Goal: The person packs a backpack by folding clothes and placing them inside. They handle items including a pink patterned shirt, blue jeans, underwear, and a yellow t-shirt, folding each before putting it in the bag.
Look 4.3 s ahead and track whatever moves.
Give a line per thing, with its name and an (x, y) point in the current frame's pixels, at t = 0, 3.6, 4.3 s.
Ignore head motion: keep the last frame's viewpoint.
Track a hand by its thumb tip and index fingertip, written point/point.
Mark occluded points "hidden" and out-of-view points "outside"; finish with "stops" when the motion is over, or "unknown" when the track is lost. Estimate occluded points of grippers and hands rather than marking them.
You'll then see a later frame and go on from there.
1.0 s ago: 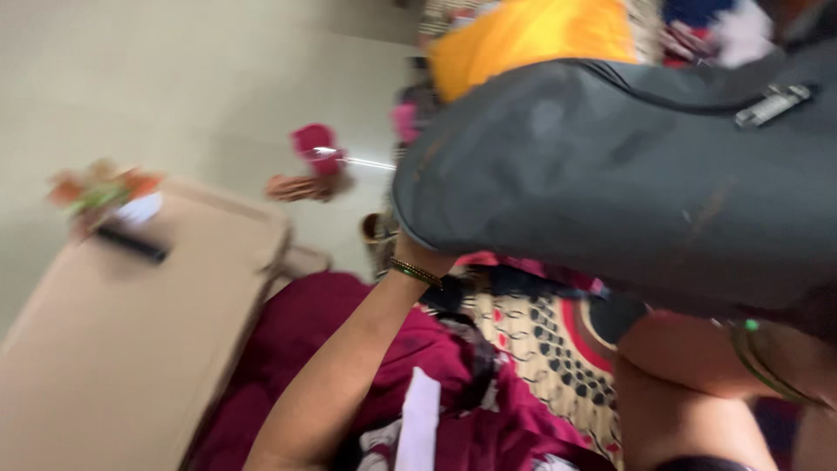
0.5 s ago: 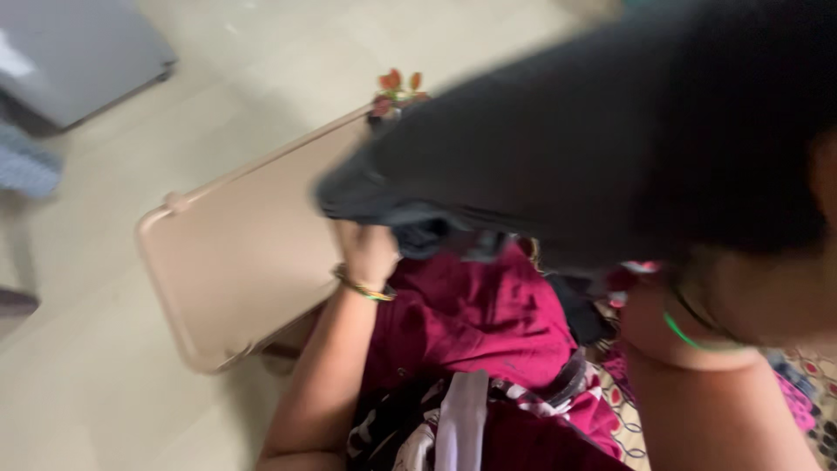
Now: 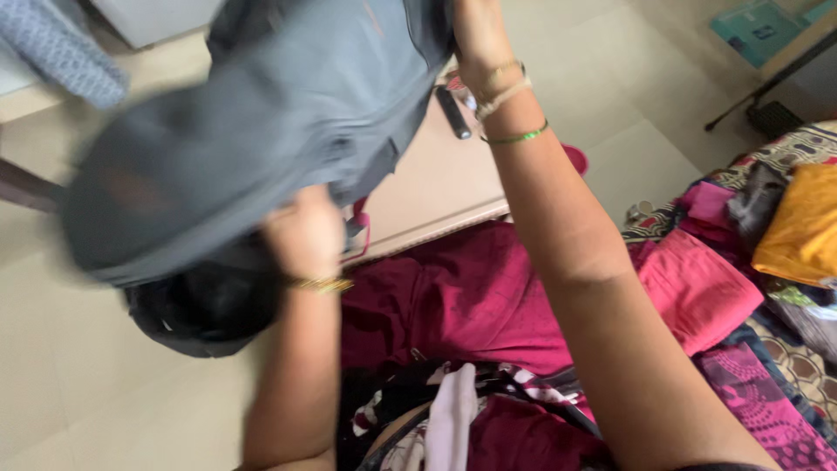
gray backpack: (262, 144) (364, 166) (382, 188)
left hand: (313, 178)/(303, 169) (266, 72)/(283, 40) (443, 258)/(430, 221)
right hand: outside/(446, 3) (490, 222)/(467, 198) (469, 203)/(465, 181)

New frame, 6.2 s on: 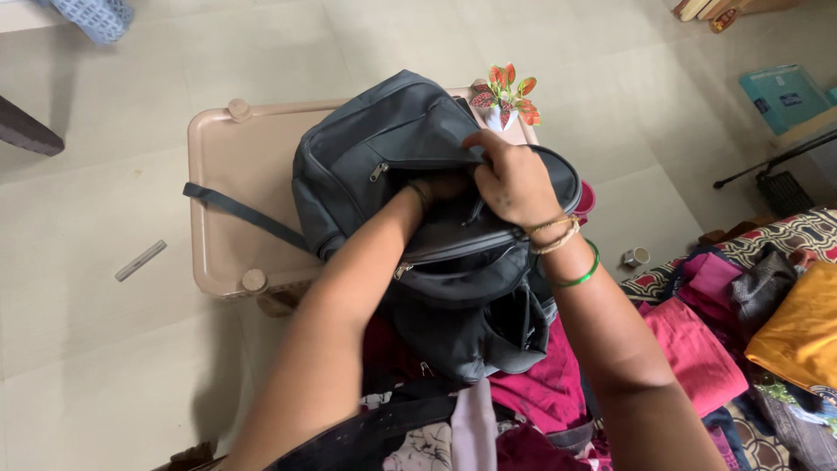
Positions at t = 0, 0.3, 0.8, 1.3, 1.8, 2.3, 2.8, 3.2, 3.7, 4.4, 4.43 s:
gray backpack: (425, 209) (431, 225) (427, 216) (397, 219) (399, 244) (394, 206) (402, 201) (409, 199) (412, 179) stops
left hand: (480, 175)/(482, 162) (466, 227)/(472, 195) (320, 109)/(312, 102) (269, 29)/(255, 32) (444, 193)/(424, 130) (323, 90)/(349, 30) (369, 89)/(393, 33) (371, 85)/(397, 40) (409, 106)/(413, 62) (400, 106)/(395, 44) (402, 112)/(398, 48)
right hand: (486, 169)/(468, 144) (491, 155)/(485, 133) (436, 277)/(456, 244) (412, 308)/(401, 280) (391, 112)/(374, 81) (443, 293)/(436, 279) (453, 283)/(450, 276) (449, 309)/(437, 294) (378, 181)/(382, 166) (384, 208)/(388, 177) (386, 209)/(389, 182)

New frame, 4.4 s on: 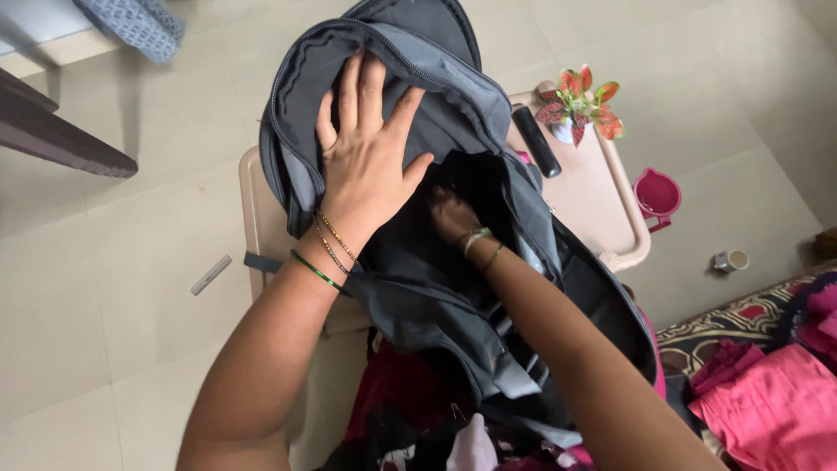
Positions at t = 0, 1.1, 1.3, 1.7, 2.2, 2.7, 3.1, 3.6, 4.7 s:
gray backpack: (445, 216) (463, 248) (456, 245) (478, 257) (523, 254) (600, 292) stops
coral pink folded garment: (772, 412) (772, 412) (772, 412) (772, 412) (772, 412) (772, 412) (772, 412) (757, 381) (740, 366)
left hand: (430, 163)/(419, 94) (352, 94)/(347, 94) (323, 89)/(320, 90) (505, 361)/(517, 293) (673, 381)/(674, 325) (720, 365)/(719, 312) (779, 410)/(785, 361) (776, 426)/(776, 381) (743, 350)/(751, 314)
right hand: (428, 230)/(429, 199) (493, 399)/(513, 357) (488, 412)/(502, 375) (499, 420)/(499, 394) (547, 436)/(537, 403) (611, 375)/(611, 352) (774, 402)/(804, 392) (787, 420)/(835, 440) (831, 391)/outside

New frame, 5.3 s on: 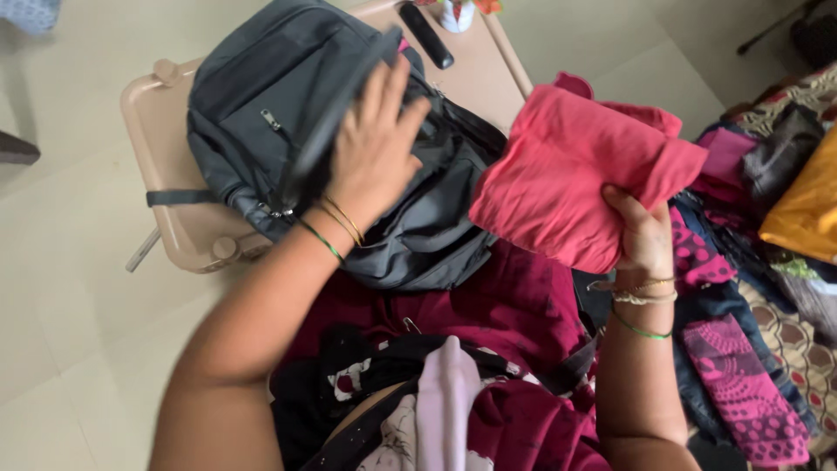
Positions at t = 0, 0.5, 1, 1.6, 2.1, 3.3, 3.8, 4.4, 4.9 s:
gray backpack: (333, 144) (329, 146) (320, 158) (341, 161) (361, 150) (329, 136) stops
coral pink folded garment: (582, 177) (552, 161) (463, 154) (367, 155) hidden hidden hidden hidden hidden
pink polka-dot cloth: (693, 255) (693, 255) (693, 255) (693, 255) (693, 255) (673, 212) (619, 229) (574, 251) (534, 297)
pink circle-patterned cloth: (745, 390) (745, 390) (745, 390) (745, 390) (745, 390) (745, 390) (745, 390) (777, 369) (571, 199)
left hand: (416, 162)/(421, 108) (409, 235)/(416, 167) (289, 60)/(302, 48) outside (399, 130)/(401, 98) (595, 285)/(609, 239) (582, 224)/(590, 210) (538, 239)/(524, 197) (543, 202)/(562, 217)
right hand: (609, 193)/(622, 155) (580, 178)/(597, 137) (501, 170)/(499, 155) (375, 144)/(373, 129) (411, 146)/(404, 127) (683, 245)/(685, 225) (654, 235)/(650, 219) (745, 344)/(756, 329) (557, 248)/(563, 219)

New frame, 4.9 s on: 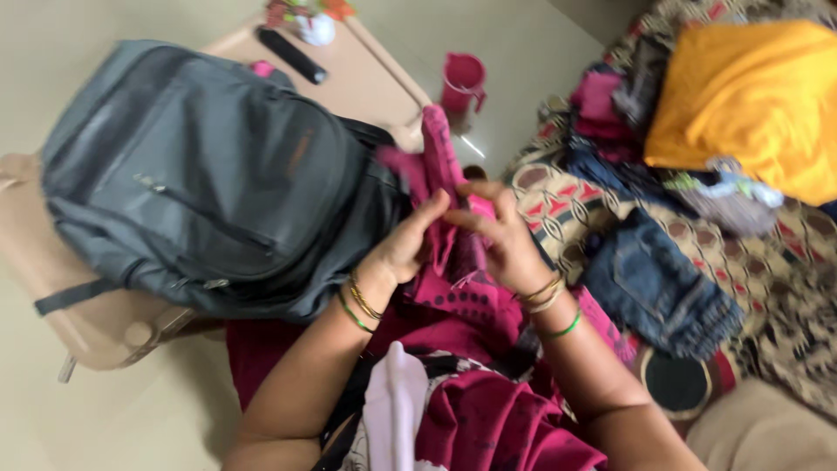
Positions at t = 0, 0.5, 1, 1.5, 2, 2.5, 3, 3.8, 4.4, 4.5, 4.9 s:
pink circle-patterned cloth: (445, 196) (442, 205) (440, 232) (483, 224) (468, 211) (465, 246) (490, 282) (496, 246) (519, 194) (474, 246) (478, 243)
left hand: (441, 196)/(467, 203) (427, 219)/(439, 207) (407, 221)/(404, 199) (406, 212)/(390, 170) (464, 245)/(444, 159) (420, 266)/(423, 243) (484, 347)/(485, 332) (473, 225)/(450, 192) (436, 199)/(433, 202) (421, 194)/(422, 198) (491, 230)/(492, 229)
right hand: (462, 240)/(455, 212) (506, 214)/(505, 204) (479, 243)/(502, 220) (567, 210)/(552, 196) (458, 212)/(456, 170) (512, 268)/(485, 254) (520, 296)/(529, 282) (516, 274)/(536, 241) (535, 243)/(538, 231) (507, 266)/(505, 258) (501, 271)/(497, 255)

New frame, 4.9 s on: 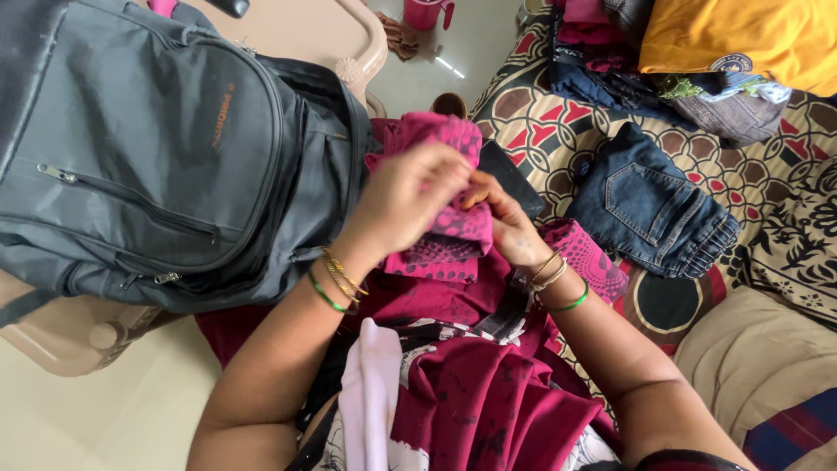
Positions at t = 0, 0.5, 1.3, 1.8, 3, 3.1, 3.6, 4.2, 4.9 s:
pink polka-dot cloth: (429, 266) (429, 266) (429, 266) (429, 266) (429, 266) (429, 266) (429, 266) (429, 266) (388, 199)
pink circle-patterned cloth: (442, 190) (429, 191) (398, 181) (398, 181) (398, 181) (398, 181) (398, 181) (398, 181) (417, 181)
pink circle-patterned cloth: (586, 262) (586, 262) (595, 228) (502, 192) (433, 182) (433, 185) (419, 190) (429, 192) (471, 202)
left hand: (450, 179)/(453, 175) (463, 218)/(477, 163) (464, 244)/(474, 167) (434, 245)/(451, 184) (477, 222)/(480, 159) (474, 219)/(474, 160) (465, 238)/(452, 152) (467, 234)/(444, 140) (301, 135)/(335, 93)
right hand: (469, 219)/(464, 202) (460, 252)/(455, 233) (603, 232)/(596, 196) (532, 159)/(505, 160) (443, 204)/(439, 155) (433, 205)/(429, 153) (439, 152)/(433, 120) (460, 181)/(466, 160) (499, 168)/(472, 118)

